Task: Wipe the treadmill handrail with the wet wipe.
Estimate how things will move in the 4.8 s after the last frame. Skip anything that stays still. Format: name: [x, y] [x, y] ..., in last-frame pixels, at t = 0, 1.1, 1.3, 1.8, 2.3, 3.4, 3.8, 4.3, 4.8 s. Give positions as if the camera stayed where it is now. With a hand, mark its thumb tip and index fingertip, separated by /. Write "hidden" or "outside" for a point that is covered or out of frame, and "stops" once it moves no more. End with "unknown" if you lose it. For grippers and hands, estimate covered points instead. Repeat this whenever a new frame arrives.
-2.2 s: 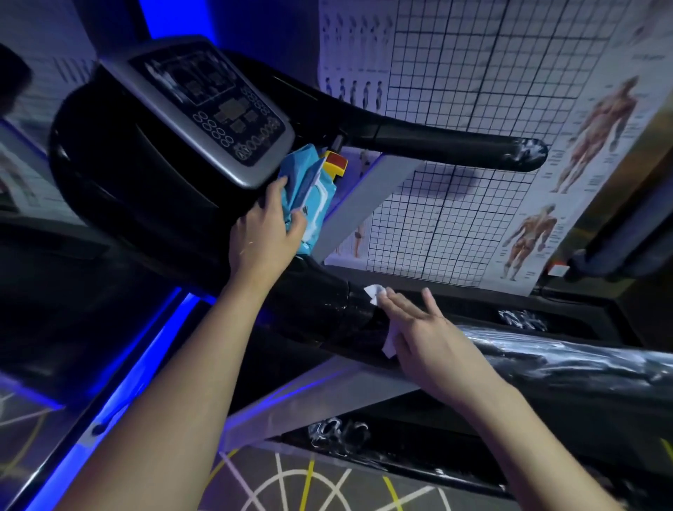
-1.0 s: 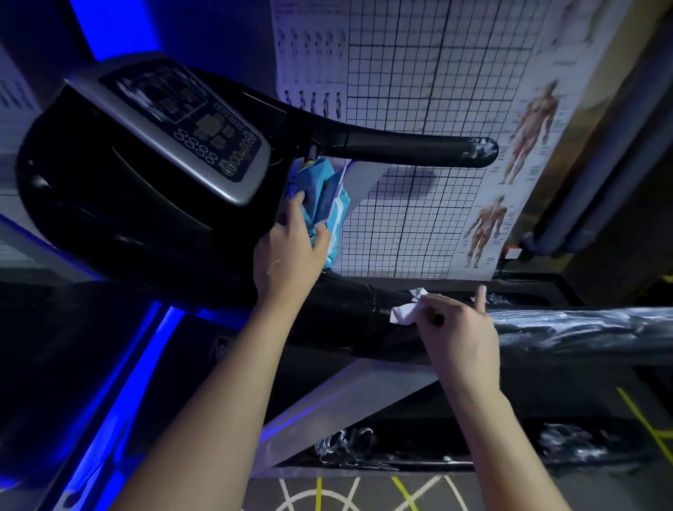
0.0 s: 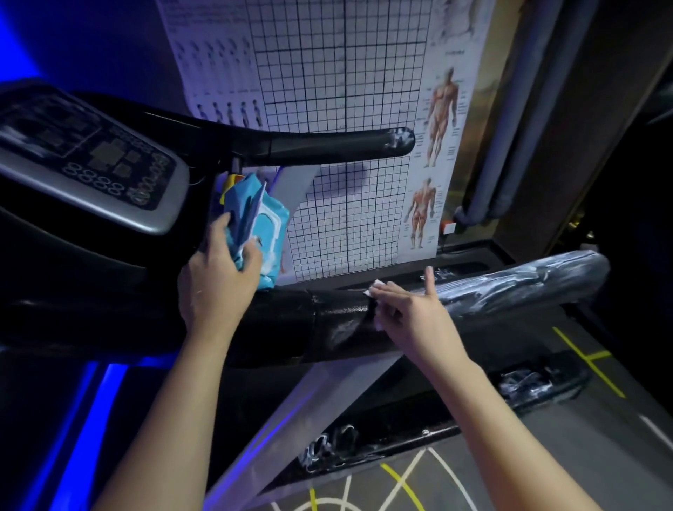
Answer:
turquoise wet wipe pack: [256, 229] [257, 230] [266, 226] [304, 265] [280, 295] [344, 286] [372, 283] [401, 260] [439, 245]
white wet wipe: [375, 289] [405, 285] [433, 282] [438, 287] [375, 272] [434, 280] [513, 265] [456, 275] [554, 255]
left hand: [248, 242]/[229, 214] [248, 232]/[225, 217] [256, 229]/[237, 225] [287, 269]/[269, 263] [266, 304]/[252, 297] [328, 290]/[317, 283] [358, 287]/[347, 277] [384, 261]/[381, 258] [425, 246]/[420, 242]
right hand: [380, 310]/[369, 293] [418, 303]/[399, 287] [452, 302]/[430, 278] [446, 293]/[427, 275] [384, 290]/[374, 289] [439, 303]/[431, 283] [525, 289]/[509, 271] [471, 298]/[454, 286] [568, 278]/[557, 275]

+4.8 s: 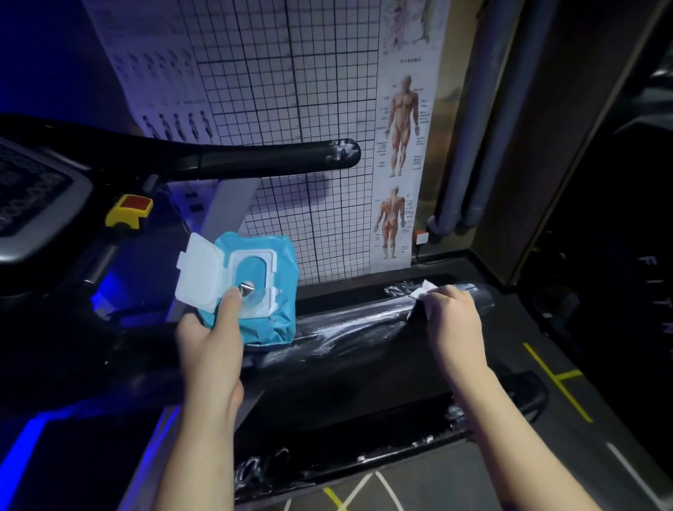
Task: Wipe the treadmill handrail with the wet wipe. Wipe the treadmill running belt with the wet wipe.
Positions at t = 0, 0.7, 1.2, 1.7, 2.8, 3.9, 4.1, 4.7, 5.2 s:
turquoise wet wipe pack: [252, 288] [284, 297] [306, 304] [295, 320] [278, 332] outside outside outside outside
white wet wipe: [424, 291] [458, 286] [525, 282] [498, 290] [517, 286] outside outside hidden hidden
left hand: [230, 289]/[227, 285] [263, 302]/[263, 301] [284, 311]/[281, 312] [278, 331]/[270, 331] [260, 345]/[256, 345] outside outside outside outside
right hand: [436, 317]/[424, 313] [418, 313]/[401, 306] [487, 298]/[473, 297] [434, 296]/[422, 299] [465, 288]/[452, 288] [198, 510]/outside outside outside outside

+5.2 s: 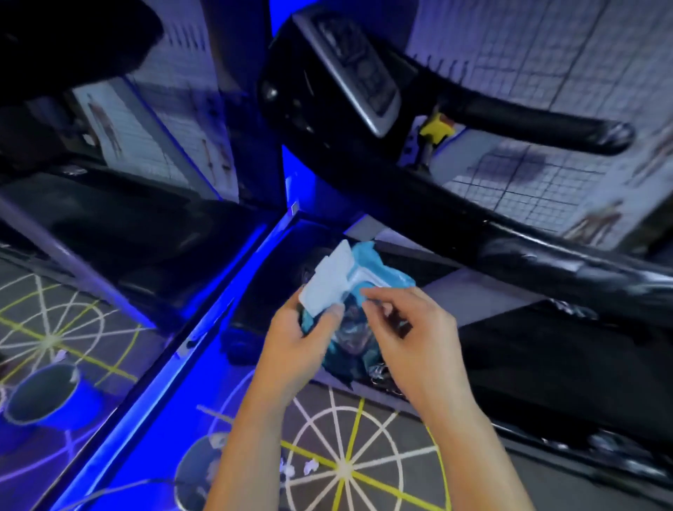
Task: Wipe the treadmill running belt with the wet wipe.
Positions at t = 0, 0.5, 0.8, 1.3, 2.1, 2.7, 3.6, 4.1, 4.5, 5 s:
turquoise wet wipe pack: [355, 300] [406, 302] [404, 309] [443, 332] [372, 332] [400, 327] [403, 238] [401, 227] [406, 235] [416, 232]
white wet wipe: hidden hidden hidden hidden [443, 336] [489, 361] [490, 246] [482, 243] [477, 239] [502, 244]
left hand: [335, 308]/[335, 286] [385, 313]/[376, 277] [383, 323]/[377, 285] [421, 340]/[418, 311] [360, 312]/[354, 308] [384, 307]/[380, 305] [388, 229]/[370, 220] [387, 226]/[361, 215] [393, 231]/[370, 222] [402, 226]/[379, 216]
right hand: [369, 306]/[363, 296] [400, 326]/[400, 317] [402, 329]/[398, 330] [438, 348]/[433, 348] [523, 331]/[499, 328] [515, 342]/[521, 326] [505, 228]/[497, 225] [488, 234]/[496, 247] [484, 238]/[462, 247] [530, 246]/[499, 246]

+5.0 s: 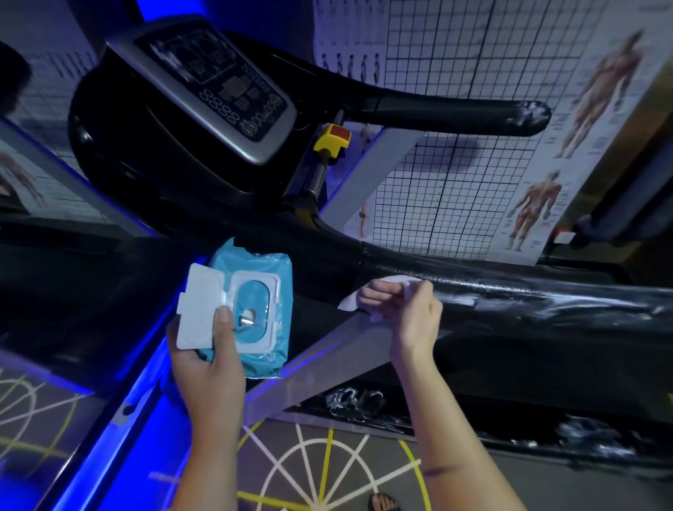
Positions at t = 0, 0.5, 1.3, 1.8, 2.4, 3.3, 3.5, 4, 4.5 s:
turquoise wet wipe pack: [251, 310] [242, 325] [260, 323] [253, 326] [261, 327] [258, 321] [277, 278] [357, 184] [363, 183]
white wet wipe: [381, 291] [434, 299] [450, 300] [369, 305] [405, 303] [463, 314] [459, 338] [420, 325] [394, 303]
left hand: [220, 313]/[197, 298] [209, 330]/[188, 317] [227, 325]/[205, 304] [219, 328]/[199, 308] [228, 330]/[205, 311] [218, 327]/[205, 306] [244, 283]/[234, 266] [335, 178]/[338, 195] [345, 185]/[326, 166]
right hand: [413, 288]/[377, 294] [463, 298]/[431, 300] [431, 308]/[434, 310] [349, 316]/[353, 312] [396, 304]/[393, 310] [466, 319]/[472, 325] [470, 342]/[474, 349] [426, 328]/[426, 328] [395, 310]/[399, 310]

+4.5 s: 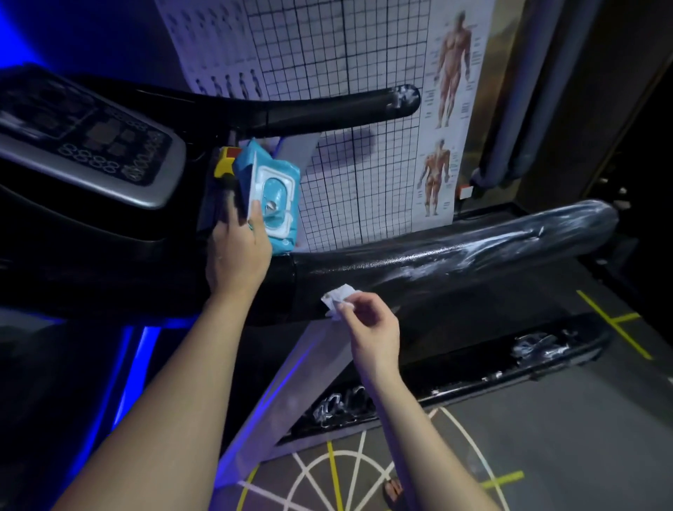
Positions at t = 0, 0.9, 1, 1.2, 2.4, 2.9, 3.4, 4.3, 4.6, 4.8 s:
white wet wipe: [339, 300] [423, 288] [417, 283] [377, 300] [387, 287] [370, 280] [421, 283] [397, 279] [393, 281] [359, 295]
right hand: [341, 307]/[344, 305] [440, 278]/[438, 288] [425, 280]/[425, 287] [362, 298]/[365, 308] [386, 287]/[387, 294] [372, 284]/[375, 293] [437, 260]/[435, 271] [398, 280]/[400, 281] [400, 285]/[403, 284] [361, 302]/[362, 302]

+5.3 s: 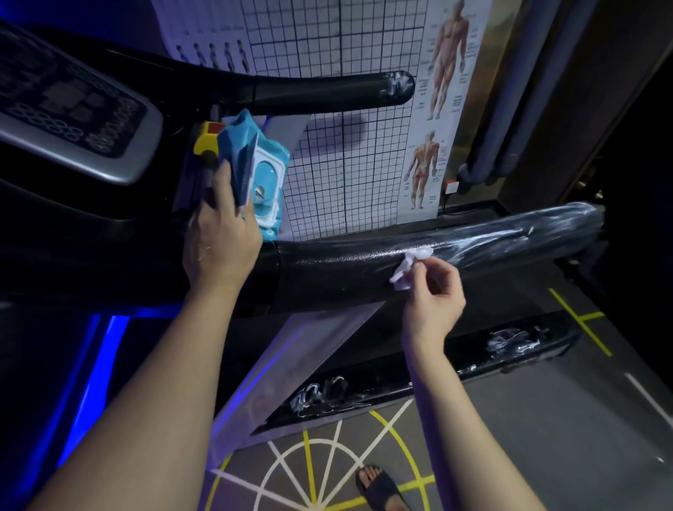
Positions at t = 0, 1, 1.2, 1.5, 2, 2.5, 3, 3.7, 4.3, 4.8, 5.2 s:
white wet wipe: [411, 266] [446, 260] [421, 257] [383, 268] [426, 265] [417, 270] [384, 279] [376, 290] [427, 275] [386, 267] [372, 260]
right hand: [420, 268]/[422, 263] [456, 261]/[455, 253] [418, 271]/[418, 260] [371, 272]/[373, 275] [421, 265]/[420, 272] [410, 273]/[417, 276] [377, 280]/[383, 284] [382, 285]/[380, 304] [442, 269]/[431, 284] [373, 292]/[383, 303] [373, 285]/[371, 258]

